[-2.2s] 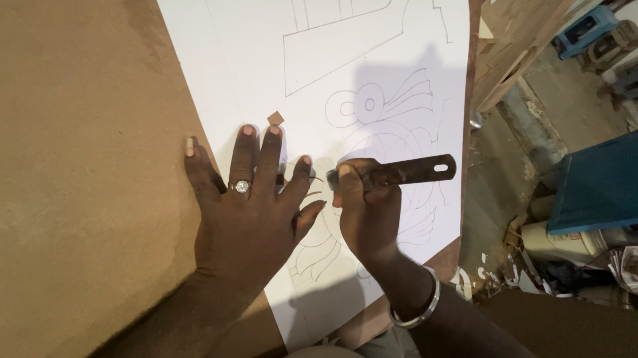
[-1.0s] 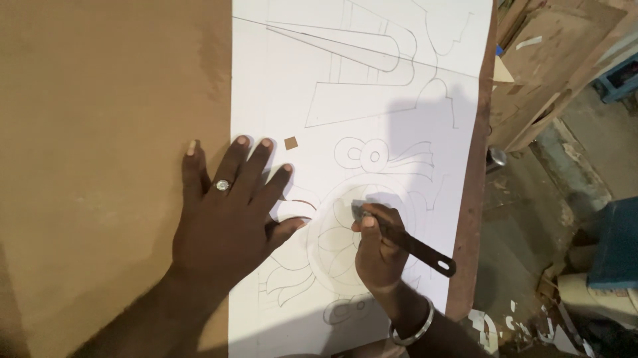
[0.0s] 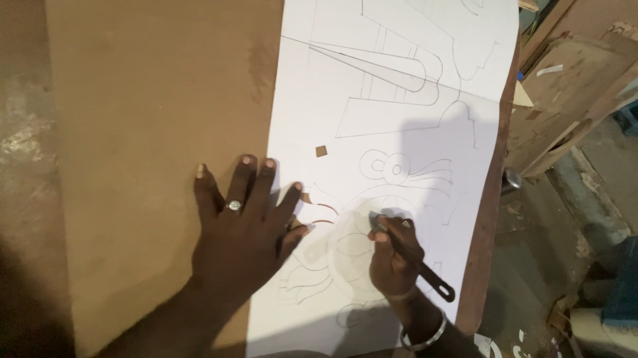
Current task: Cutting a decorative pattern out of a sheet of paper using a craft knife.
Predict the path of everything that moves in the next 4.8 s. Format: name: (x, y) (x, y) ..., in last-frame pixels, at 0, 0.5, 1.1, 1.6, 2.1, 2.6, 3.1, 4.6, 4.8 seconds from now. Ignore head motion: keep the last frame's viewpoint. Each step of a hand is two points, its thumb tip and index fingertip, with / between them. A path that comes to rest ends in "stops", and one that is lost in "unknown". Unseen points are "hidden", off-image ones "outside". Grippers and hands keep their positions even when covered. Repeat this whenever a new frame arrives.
metal craft knife: (413, 258) (389, 257) (362, 127) (352, 116) (342, 104) (352, 113) (356, 114) (378, 124) (368, 125)
white paper sheet with drawn pattern: (381, 168) (384, 192) (363, 174) (365, 183) stops
left hand: (307, 230)/(294, 187) (290, 190)/(288, 145) (296, 180)/(279, 136) (301, 183)/(279, 129) (305, 182)/(284, 130) (305, 182)/(284, 128) (305, 181)/(285, 127) (314, 208)/(300, 163) (316, 206)/(305, 160)
right hand: (385, 231)/(380, 218) (354, 240)/(352, 226) (322, 143)/(316, 146) (308, 134)/(306, 141) (304, 138)/(308, 144) (313, 144)/(321, 154) (319, 145)/(321, 150) (337, 142)/(328, 140) (328, 154)/(322, 150)

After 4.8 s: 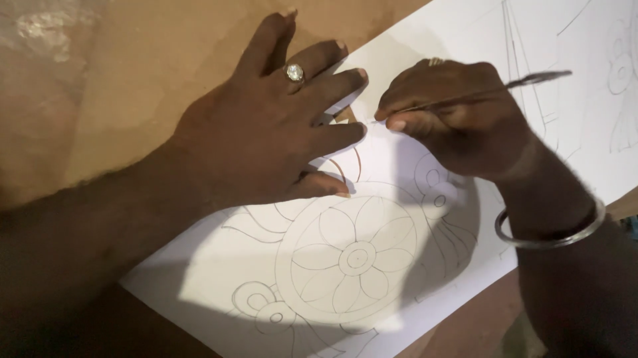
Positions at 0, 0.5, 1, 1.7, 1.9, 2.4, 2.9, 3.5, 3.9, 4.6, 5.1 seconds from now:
metal craft knife: (475, 96) (467, 94) (464, 97) (440, 94) (442, 84) (433, 72) (530, 155) (494, 224) (491, 194) (488, 203) (414, 191)
white paper sheet with drawn pattern: (429, 182) (429, 182) (429, 182) (429, 182) (429, 182) (429, 182) (429, 182) (454, 181) (429, 138) (421, 157) (370, 123)
left hand: (342, 196)/(349, 128) (341, 196)/(355, 126) (339, 196)/(355, 128) (338, 193)/(356, 128) (338, 193)/(357, 127) (338, 191)/(358, 126) (345, 188)/(360, 111) (345, 186)/(356, 85) (313, 216)/(306, 110) (321, 190)/(292, 68) (333, 49)/outside
right hand: (390, 125)/(383, 117) (386, 132)/(383, 125) (383, 132)/(377, 125) (377, 129)/(386, 120) (383, 121)/(378, 113) (381, 120)/(396, 114) (456, 139)/(444, 129) (458, 183)/(456, 170) (463, 147)/(464, 131) (457, 169)/(460, 151) (383, 161)/(368, 132)

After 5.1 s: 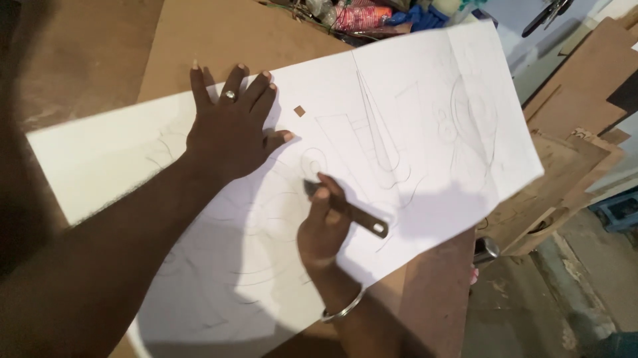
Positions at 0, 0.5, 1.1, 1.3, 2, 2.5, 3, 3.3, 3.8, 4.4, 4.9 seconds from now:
metal craft knife: (347, 209) (376, 246) (366, 153) (365, 148) (360, 144) (354, 167) (351, 175) (372, 163) (373, 152) (373, 149) (366, 144)
white paper sheet with drawn pattern: (312, 170) (279, 231) (267, 221) stops
left hand: (289, 138)/(269, 86) (284, 193)/(284, 140) stops
right hand: (324, 191)/(317, 180) (343, 230)/(337, 221) (336, 148)/(333, 150) (334, 144)/(330, 146) (332, 147)/(328, 156) (324, 173)/(322, 180) (323, 174)/(318, 183) (340, 161)/(334, 167) (342, 147)/(336, 153) (342, 146)/(337, 153) (338, 149)/(334, 159)

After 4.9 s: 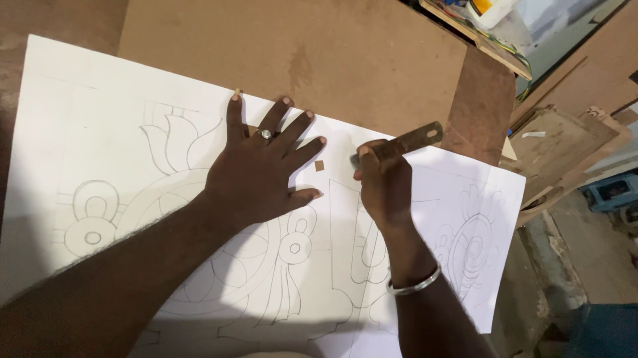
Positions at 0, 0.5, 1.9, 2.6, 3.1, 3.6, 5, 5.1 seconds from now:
metal craft knife: (398, 146) (391, 175) (387, 181) (381, 177) (397, 163) (393, 152) (378, 146) (378, 145)
white paper sheet with drawn pattern: (296, 232) (296, 232) (296, 232) (296, 232) (271, 209) (279, 213) stops
left hand: (316, 196)/(318, 141) (316, 196)/(318, 140) (315, 197)/(318, 141) (315, 196)/(316, 140) (305, 179)/(330, 126) (311, 179)/(336, 125) stops
right hand: (367, 150)/(360, 159) (361, 177)/(353, 183) (355, 176)/(345, 183) (351, 176)/(344, 185) (357, 167)/(351, 170) (349, 164)/(344, 167) (344, 167)/(344, 173) (344, 168)/(345, 174)

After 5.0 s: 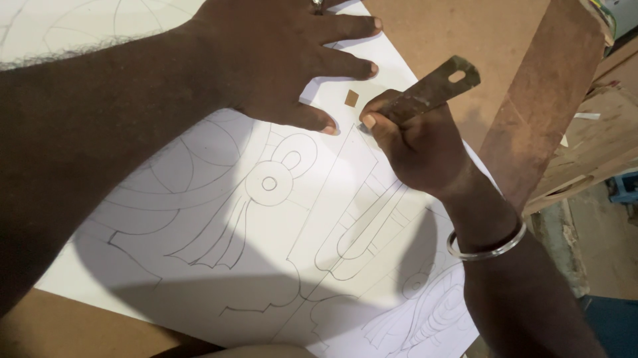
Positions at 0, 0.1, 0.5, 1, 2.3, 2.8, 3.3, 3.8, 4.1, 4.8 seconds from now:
metal craft knife: (421, 97) (421, 96) (430, 111) (435, 137) (423, 126) (419, 133) (411, 145) (406, 154) (402, 160) (395, 174)
left hand: (326, 130)/(367, 64) (326, 130)/(366, 64) (327, 131)/(366, 67) (329, 130)/(362, 66) (326, 127)/(357, 62) (325, 128)/(356, 63) stops
right hand: (372, 118)/(369, 127) (372, 120)/(370, 128) (378, 126)/(374, 131) (384, 123)/(375, 123) (373, 124)/(361, 131) (369, 132)/(357, 141) (361, 144)/(350, 152) (355, 153)/(346, 157) (352, 159)/(343, 163) (345, 172)/(338, 174)

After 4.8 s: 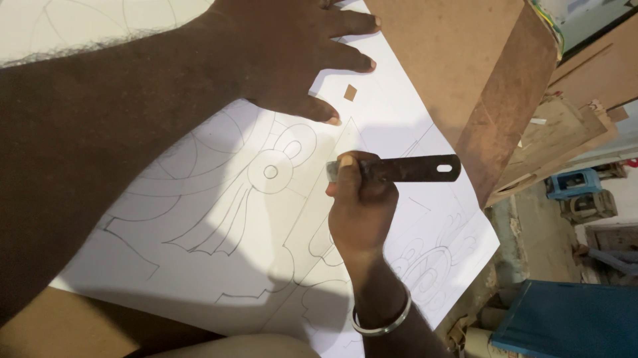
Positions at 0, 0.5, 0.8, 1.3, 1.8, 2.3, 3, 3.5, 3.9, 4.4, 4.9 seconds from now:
metal craft knife: (395, 169) (388, 176) (385, 181) (381, 187) (378, 190) (382, 211) (416, 232) (423, 122) (411, 110) (394, 90) (398, 97)
white paper sheet with drawn pattern: (283, 151) (283, 151) (283, 151) (283, 151) (283, 151) (283, 151) (318, 140) (337, 92) (344, 90) stops
left hand: (330, 119)/(366, 57) (331, 118)/(364, 55) (329, 117)/(364, 54) (331, 115)/(364, 51) (331, 116)/(365, 53) (331, 114)/(364, 56) (308, 156)/(318, 86) (320, 100)/(350, 26) (324, 100)/(355, 22) (322, 95)/(349, 19) (323, 99)/(349, 20)
right hand: (348, 163)/(339, 164) (343, 170)/(332, 173) (340, 173)/(327, 177) (336, 180)/(322, 185) (334, 183)/(320, 190) (339, 193)/(329, 190) (382, 205)/(376, 195) (380, 122)/(369, 124) (363, 111)/(355, 114) (357, 107)/(350, 107) (359, 116)/(353, 117)

